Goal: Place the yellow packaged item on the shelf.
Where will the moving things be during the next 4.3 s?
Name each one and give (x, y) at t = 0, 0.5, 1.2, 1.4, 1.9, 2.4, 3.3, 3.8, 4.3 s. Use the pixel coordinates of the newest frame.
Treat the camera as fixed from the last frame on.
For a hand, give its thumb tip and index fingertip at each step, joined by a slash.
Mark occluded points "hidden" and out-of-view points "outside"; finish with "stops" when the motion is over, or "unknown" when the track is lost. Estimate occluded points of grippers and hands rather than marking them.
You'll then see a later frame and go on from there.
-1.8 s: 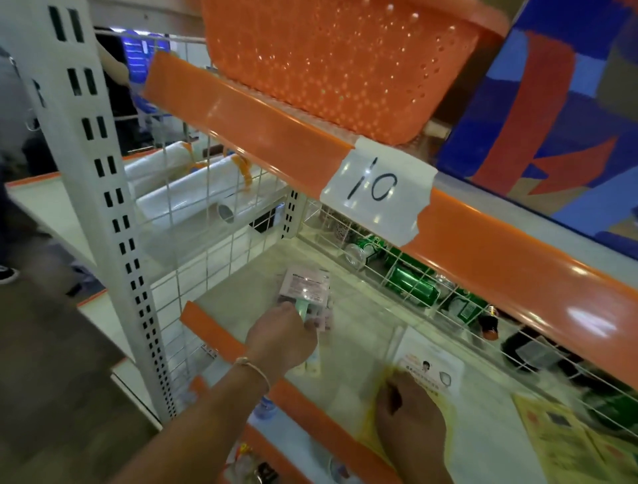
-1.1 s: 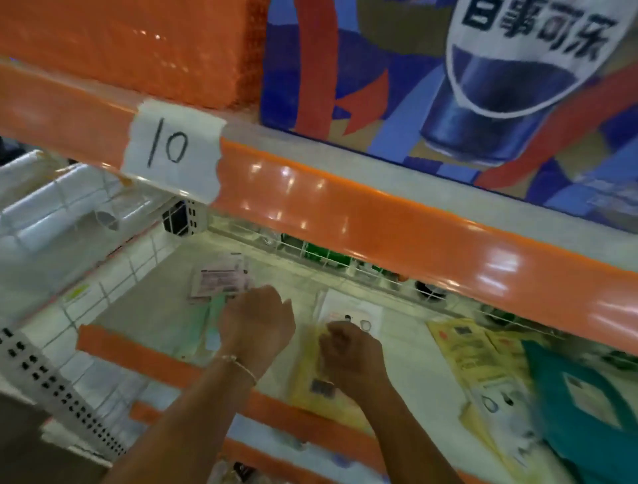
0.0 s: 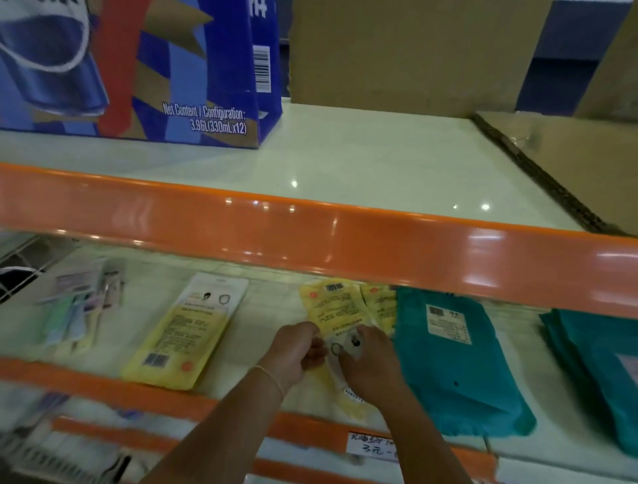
yellow and white packet: (341, 327) (332, 330) (267, 329) (231, 322) (201, 321) (197, 325) stops
teal pouch with white label: (454, 354) (454, 354) (454, 354) (454, 354) (454, 354) (454, 354) (450, 347) (444, 346) (445, 372)
left hand: (316, 335)/(320, 338) (325, 336)/(316, 343) (248, 315)/(244, 330) (201, 308)/(184, 326) (170, 299)/(165, 317) (169, 297)/(145, 282) (392, 334)/(378, 358) (394, 375)/(390, 376) (381, 357)/(379, 388)
right hand: (336, 342)/(352, 334) (343, 354)/(346, 348) (269, 352)/(270, 364) (234, 342)/(229, 352) (199, 337)/(205, 340) (206, 345)/(225, 333) (436, 392)/(431, 403) (453, 382)/(454, 388) (461, 441)/(492, 435)

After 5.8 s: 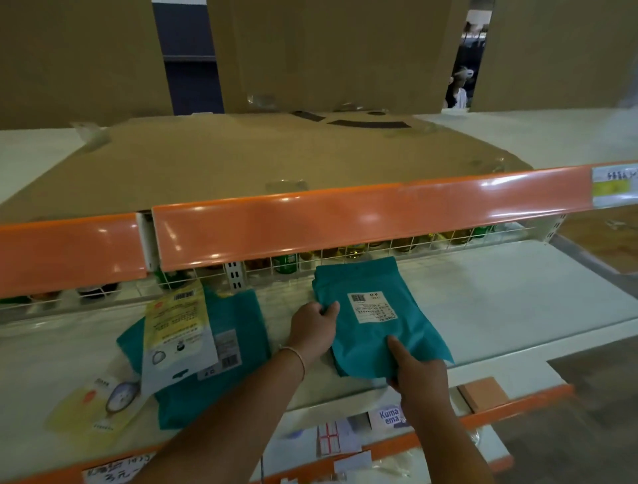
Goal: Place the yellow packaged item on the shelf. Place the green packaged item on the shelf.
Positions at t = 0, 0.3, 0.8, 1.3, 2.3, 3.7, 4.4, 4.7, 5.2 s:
yellow and white packet: (177, 336) (177, 336) (177, 336) (181, 336) (178, 358) outside outside outside outside
left hand: (336, 299)/(333, 320) (333, 307)/(332, 314) (304, 344)/(300, 330) (203, 368)/(203, 354) (91, 368)/(87, 392) outside outside outside outside
right hand: (387, 338)/(400, 348) (392, 333)/(395, 359) (340, 369)/(348, 396) (241, 379)/(239, 383) (152, 397)/(142, 381) outside outside outside outside/(36, 377)

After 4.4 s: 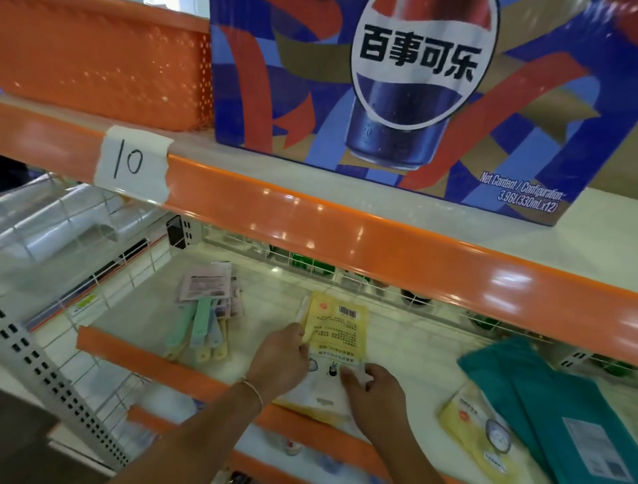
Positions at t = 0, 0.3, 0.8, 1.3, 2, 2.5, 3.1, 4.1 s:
teal pouch with white label: (588, 434) (588, 434) (588, 434) (590, 445) (576, 450) (564, 466) outside outside
left hand: (305, 338)/(302, 329) (310, 333)/(304, 327) (392, 353)/(399, 332) (541, 429)/(532, 403) (572, 464)/(558, 448) (549, 428)/(543, 437) outside outside
right hand: (345, 364)/(351, 369) (344, 364)/(367, 349) (441, 397)/(458, 383) (596, 455)/(609, 450) outside outside outside outside

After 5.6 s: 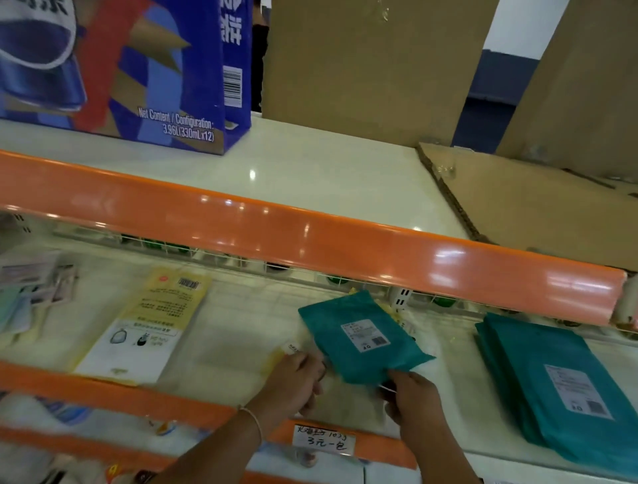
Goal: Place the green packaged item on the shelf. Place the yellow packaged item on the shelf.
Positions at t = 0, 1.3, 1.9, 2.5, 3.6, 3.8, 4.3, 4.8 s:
teal pouch with white label: (363, 337) (451, 367) (545, 384) (536, 385) (553, 388) stops
yellow packet with round white item: (289, 359) (289, 359) (289, 359) (289, 359) (289, 359) (318, 362) (320, 363) (320, 354)
left hand: (316, 358)/(322, 372) (421, 354)/(423, 366) (508, 366)/(507, 376) (507, 375)/(506, 384) (345, 352)/(341, 357) (300, 345)/(295, 333) (291, 351)/(295, 346) (291, 340)/(294, 355)
right hand: (389, 378)/(382, 379) (501, 399)/(499, 401) (615, 412)/(611, 409) (629, 420)/(614, 454) (401, 377)/(398, 384) (362, 370)/(364, 367) (331, 375)/(334, 383) (337, 373)/(341, 363)

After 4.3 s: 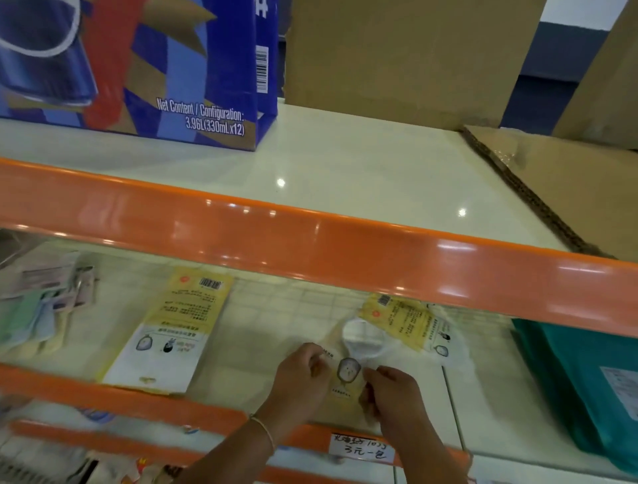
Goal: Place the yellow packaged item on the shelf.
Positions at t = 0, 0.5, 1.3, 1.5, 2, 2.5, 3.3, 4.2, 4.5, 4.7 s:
yellow packet with round white item: (351, 364) (352, 356) (235, 351) (193, 337) (170, 330) stops
yellow and white packet: (411, 326) (411, 326) (411, 326) (411, 326) (411, 326) (411, 326) (411, 327) (402, 326) (379, 341) (361, 348)
left hand: (323, 356)/(326, 349) (323, 344)/(327, 360) (187, 348)/(192, 348) (137, 339)/(149, 346) (119, 325)/(109, 316) (246, 314)/(238, 310) (392, 350)/(385, 336) (397, 341)/(399, 365) (367, 336)/(374, 343) (345, 340)/(352, 335)
right hand: (366, 380)/(370, 388) (372, 378)/(376, 368) (244, 355)/(249, 365) (198, 338)/(199, 345) (200, 322)/(219, 317) (303, 326)/(307, 324) (449, 347)/(460, 344) (445, 357)/(445, 341) (403, 382)/(412, 351) (411, 353)/(424, 340)

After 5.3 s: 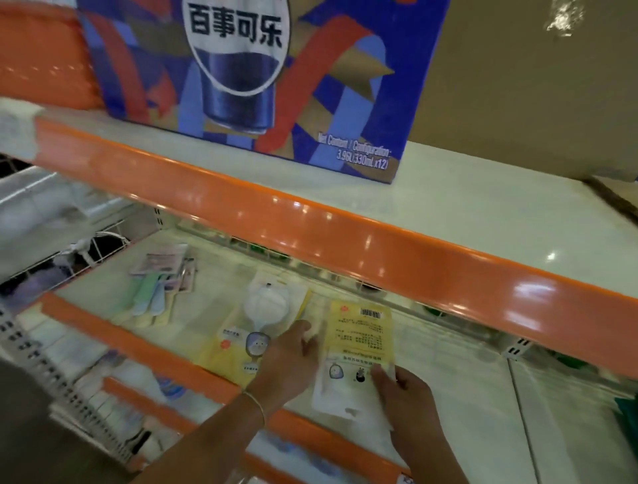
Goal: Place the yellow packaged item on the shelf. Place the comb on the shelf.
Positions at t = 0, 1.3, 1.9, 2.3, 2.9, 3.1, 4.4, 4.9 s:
yellow and white packet: (354, 357) (279, 332) (293, 336) (358, 364) (466, 413) (484, 422) (504, 415) (504, 415)
left hand: (314, 334)/(313, 323) (239, 315)/(242, 294) (252, 325)/(253, 298) (328, 359)/(326, 327) (473, 423)/(459, 381) (498, 434)/(486, 393) (332, 378)/(334, 361) (142, 361)/(152, 353)
right hand: (373, 366)/(363, 373) (271, 330)/(293, 326) (269, 340)/(298, 326) (344, 373)/(369, 358) (495, 443)/(517, 424) (522, 456)/(542, 435) (400, 411)/(414, 399) (210, 368)/(226, 358)

